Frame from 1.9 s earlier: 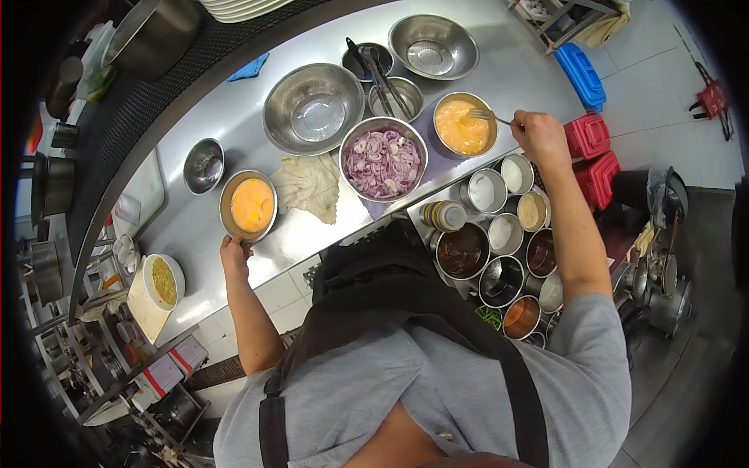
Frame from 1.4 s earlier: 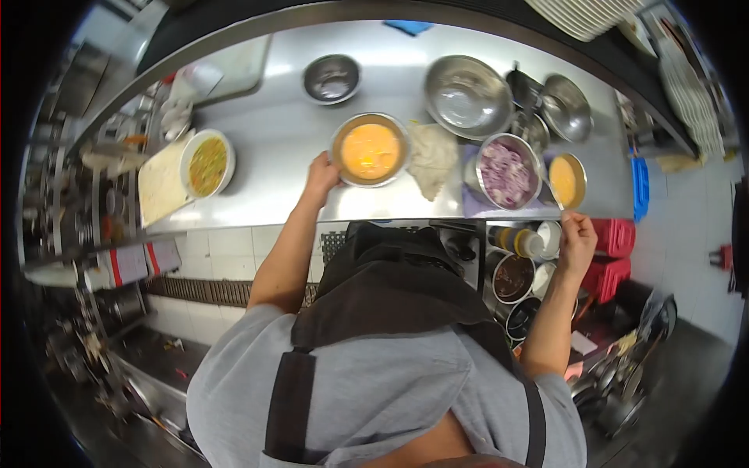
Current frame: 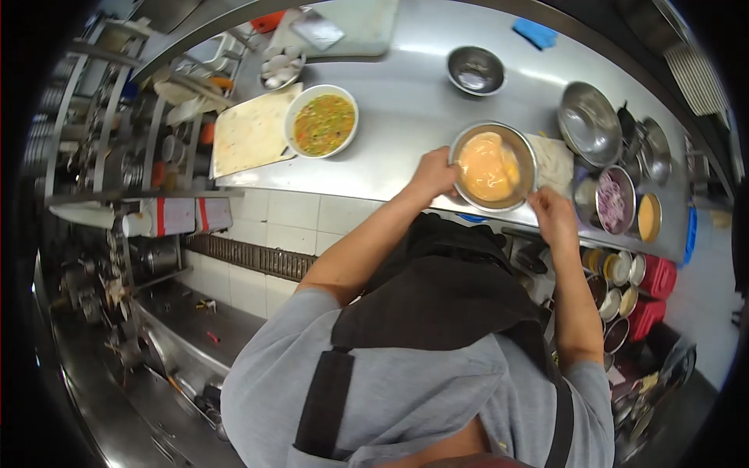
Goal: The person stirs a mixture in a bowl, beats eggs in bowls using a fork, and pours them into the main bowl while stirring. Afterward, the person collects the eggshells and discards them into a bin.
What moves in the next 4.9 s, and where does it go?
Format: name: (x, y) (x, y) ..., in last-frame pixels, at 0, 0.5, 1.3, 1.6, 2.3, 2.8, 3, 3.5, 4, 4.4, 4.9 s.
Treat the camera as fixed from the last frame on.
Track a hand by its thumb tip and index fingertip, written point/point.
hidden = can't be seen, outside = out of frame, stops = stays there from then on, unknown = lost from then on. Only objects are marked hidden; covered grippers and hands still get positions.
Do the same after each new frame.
steel mixing bowl for eggs: (493, 167) (494, 169) (503, 177) (540, 187) (627, 224) (637, 232) (639, 234) (638, 235) (644, 247) stops
metal fork: (522, 187) (516, 199) (531, 196) (554, 225) (610, 230) (627, 236) (630, 237) (629, 237) (632, 246) stops
long metal seasoning spoon: hidden hidden hidden hidden hidden (636, 274) (632, 273) (635, 284) (671, 287) (651, 289) (642, 273)
left hand: (457, 169)/(457, 165) (458, 171)/(460, 167) (467, 180)/(469, 176) (510, 185)/(512, 179) (619, 214)/(620, 211) (634, 221)/(635, 218) (637, 222)/(638, 219) (636, 223)/(636, 220) (639, 233)/(640, 230) stops
right hand: (536, 197)/(539, 195) (527, 203)/(530, 202) (544, 207)/(546, 205) (553, 235)/(557, 229) (641, 264)/(640, 265) (638, 277)/(635, 276) (636, 276)/(632, 275) (639, 288)/(635, 286) (674, 306)/(671, 300) (655, 294)/(652, 292) (645, 277)/(641, 275)

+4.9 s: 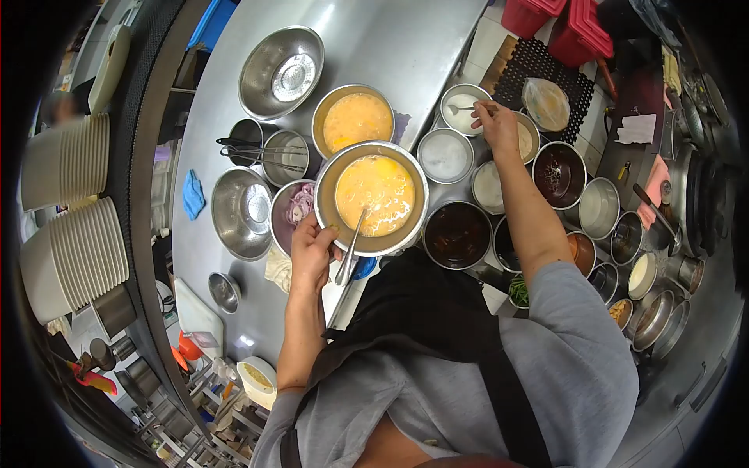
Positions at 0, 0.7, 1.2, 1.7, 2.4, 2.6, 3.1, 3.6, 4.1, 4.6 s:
steel mixing bowl for eggs: (371, 198) (394, 182) (398, 185) (394, 187) (401, 183) (400, 186) (395, 192) (328, 239) (326, 247) (309, 259)
metal fork: (352, 246) (373, 229) (375, 231) (371, 233) (378, 230) (376, 232) (374, 239) (324, 287) (323, 293) (313, 303)
long metal seasoning spoon: (469, 109) (492, 129) (528, 140) (516, 138) (544, 150) (544, 150) (479, 177) (512, 106) (527, 193) (456, 168)
left hand: (335, 228)/(337, 213) (356, 211)/(359, 196) (359, 211)/(362, 198) (355, 214)/(358, 200) (361, 210)/(364, 196) (359, 214)/(364, 199) (359, 223)/(363, 207) (304, 276)/(303, 260) (304, 284)/(305, 270) (294, 297)/(293, 285)
right hand: (477, 106)/(475, 107) (528, 131)/(517, 128) (538, 140)/(536, 140) (527, 137)/(524, 137) (559, 151)/(555, 150) (563, 153)/(559, 152) (500, 188)/(493, 176) (526, 115)/(525, 106) (543, 201)/(543, 195) (467, 173)/(467, 169)

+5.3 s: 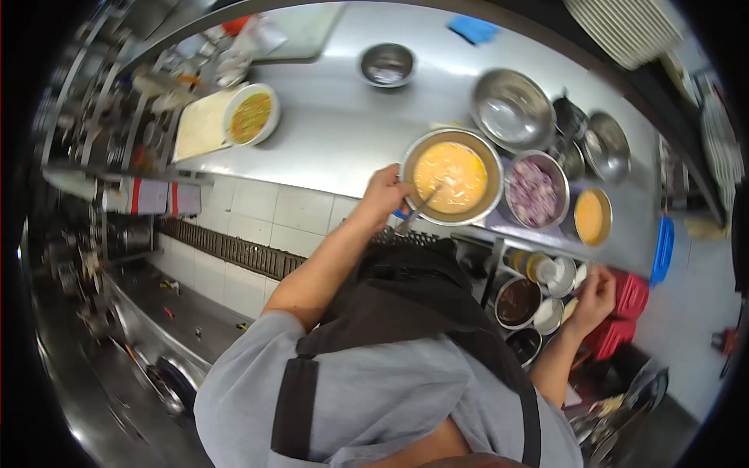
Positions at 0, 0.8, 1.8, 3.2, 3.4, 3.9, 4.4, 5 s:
steel mixing bowl for eggs: (452, 175) (231, 165) (202, 111) (222, 101) stops
metal fork: (419, 208) (231, 176) (211, 107) (232, 94) (230, 98) (224, 96) (224, 97) (211, 112)
left hand: (413, 187)/(417, 180) (219, 190)/(223, 184) (189, 129)/(195, 126) (205, 109)/(210, 107) stops
right hand: (590, 271)/(593, 266) (237, 184)/(239, 174) (213, 106)/(220, 103) (228, 112)/(233, 112) (225, 118)/(230, 117) (229, 97)/(232, 96) (226, 101)/(230, 99) (215, 113)/(219, 113)

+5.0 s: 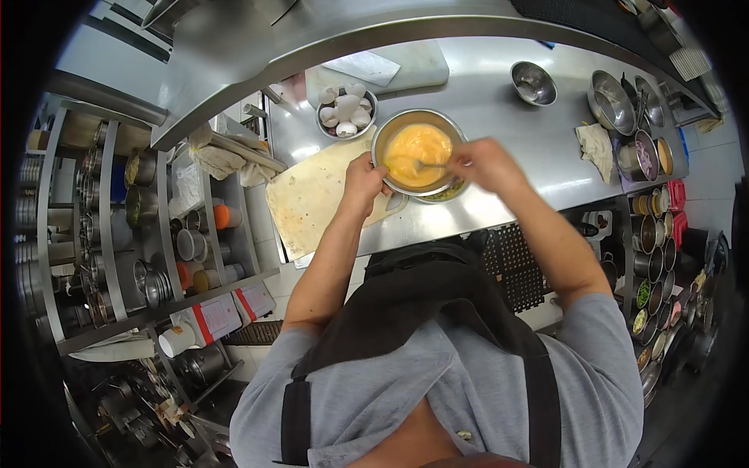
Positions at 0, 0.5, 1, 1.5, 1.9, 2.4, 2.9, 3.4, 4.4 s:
metal fork: (435, 165) (442, 154) (448, 148) (442, 170) (454, 164) (449, 173) (438, 157) (459, 153) (467, 152)
right hand: (455, 164)/(455, 163) (453, 169)/(454, 168) (462, 155)/(463, 154) (452, 172)/(454, 169) (460, 170)/(462, 168) (462, 168)/(464, 165) (455, 167)/(455, 165) (468, 168)/(473, 167) (475, 159)/(481, 156)

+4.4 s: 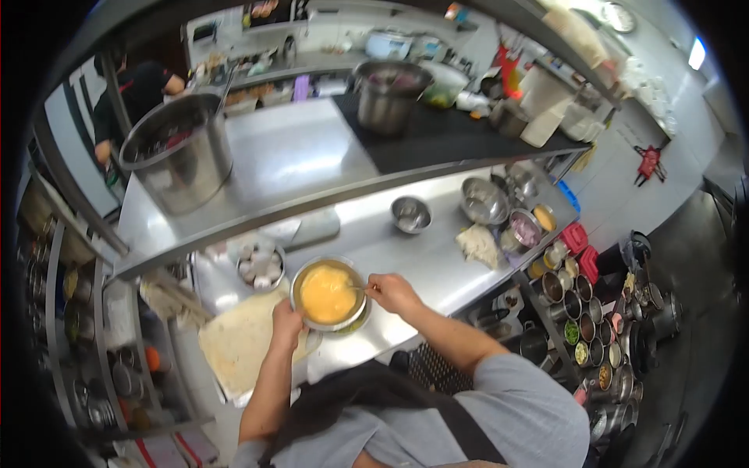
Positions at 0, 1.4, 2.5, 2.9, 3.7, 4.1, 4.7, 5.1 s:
steel mixing bowl for eggs: (329, 294) (321, 297) (325, 302) (324, 302) (321, 299) (295, 291) (293, 285) (295, 284)
metal fork: (359, 288) (343, 295) (358, 288) (346, 305) (342, 301) (364, 293) (354, 299) (351, 304)
left hand: (305, 305)/(307, 304) (299, 315)/(300, 311) (301, 318)/(302, 314) (301, 319)/(302, 316) (297, 316)/(299, 313) (275, 309)/(276, 305) (270, 303)/(270, 297) (274, 302)/(274, 296)
right hand: (366, 292)/(371, 288) (357, 292)/(359, 292) (370, 292)/(373, 287) (364, 306)/(368, 307) (357, 300)/(358, 297) (383, 291)/(384, 290) (362, 297)/(364, 297) (358, 304)/(356, 301)

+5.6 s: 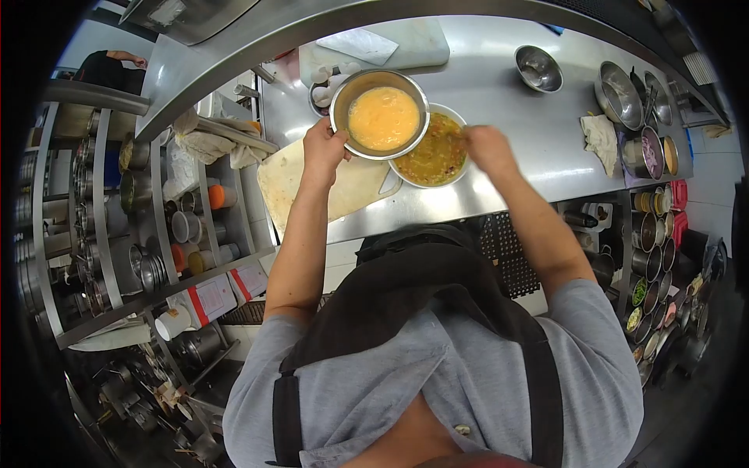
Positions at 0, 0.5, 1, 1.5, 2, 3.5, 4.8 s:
steel mixing bowl for eggs: (379, 113) (386, 103) (389, 97) (394, 93) (397, 90) (421, 99) (422, 106)
metal fork: (458, 138) (460, 143) (451, 159) (446, 158) (444, 152) (464, 140) (463, 141)
left hand: (347, 133)/(348, 125) (349, 122)/(352, 112) (349, 115)/(352, 106) (354, 110)/(356, 99) (357, 106)/(359, 93) (367, 121)/(375, 89) (369, 130)/(375, 104)
right hand: (469, 145)/(468, 143) (474, 145)/(476, 147) (463, 159)/(461, 156) (458, 157)/(461, 154) (455, 152)/(458, 149) (467, 139)/(469, 137) (466, 141)/(469, 141)

